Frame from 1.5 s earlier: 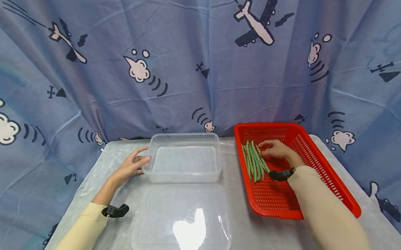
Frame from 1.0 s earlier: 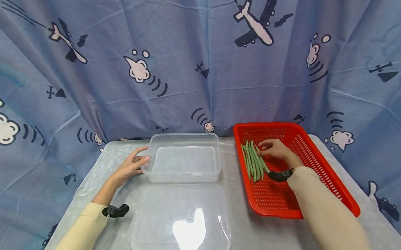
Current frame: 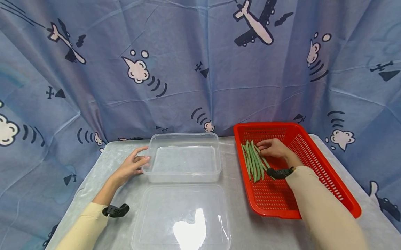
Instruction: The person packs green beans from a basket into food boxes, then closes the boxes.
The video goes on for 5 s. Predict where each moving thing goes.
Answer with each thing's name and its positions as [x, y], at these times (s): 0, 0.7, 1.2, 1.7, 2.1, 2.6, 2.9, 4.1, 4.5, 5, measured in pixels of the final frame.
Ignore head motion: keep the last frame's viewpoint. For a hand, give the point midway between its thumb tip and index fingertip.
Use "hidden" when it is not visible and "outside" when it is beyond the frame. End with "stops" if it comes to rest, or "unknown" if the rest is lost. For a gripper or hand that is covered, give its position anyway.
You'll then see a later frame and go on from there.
green bean: [264, 160] [265, 158] [263, 159] [267, 160] [273, 157] [267, 146] [260, 141] [217, 134] [206, 139] [192, 146]
right hand: [264, 149] [265, 147] [264, 146] [268, 148] [276, 144] [272, 132] [265, 126] [224, 120] [211, 124] [198, 132]

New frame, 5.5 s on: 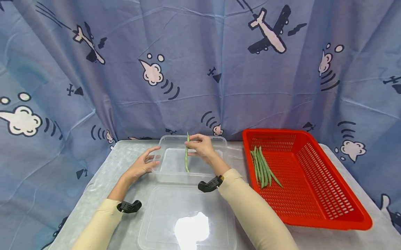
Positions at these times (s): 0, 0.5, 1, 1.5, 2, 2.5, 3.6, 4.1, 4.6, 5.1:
green bean: [187, 153] [185, 156] [178, 162] stops
right hand: [193, 142] [191, 148] [191, 144] [205, 133] [227, 127] [253, 127] [277, 144] [272, 152] [269, 153] [268, 153]

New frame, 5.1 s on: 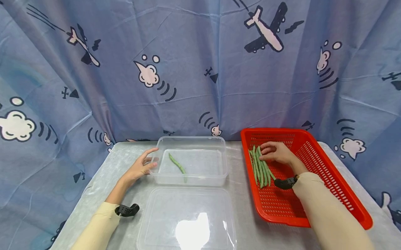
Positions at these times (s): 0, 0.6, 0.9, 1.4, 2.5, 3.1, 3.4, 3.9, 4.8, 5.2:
green bean: [265, 166] [265, 165] [266, 164] [267, 161] [259, 144] [247, 139] [239, 138] [222, 140] [193, 152] [191, 156]
right hand: [267, 153] [267, 151] [268, 150] [270, 147] [262, 128] [250, 122] [242, 122] [226, 124] [199, 138] [195, 145]

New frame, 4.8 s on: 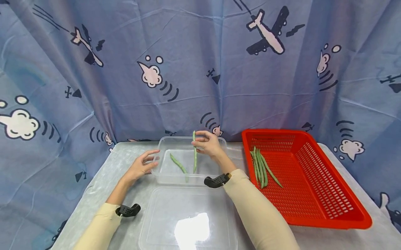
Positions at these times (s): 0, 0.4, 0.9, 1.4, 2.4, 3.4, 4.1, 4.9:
green bean: [195, 152] [192, 157] [185, 162] stops
right hand: [201, 138] [197, 145] [198, 143] [212, 131] [261, 124] [267, 151] stops

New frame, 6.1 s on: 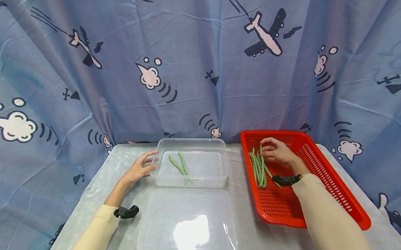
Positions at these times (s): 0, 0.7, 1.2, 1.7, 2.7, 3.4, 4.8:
green bean: [263, 164] [264, 158] [264, 154] [264, 149] [245, 142] [230, 139] [197, 155]
right hand: [267, 149] [269, 140] [269, 136] [269, 130] [246, 121] [235, 119] [204, 138]

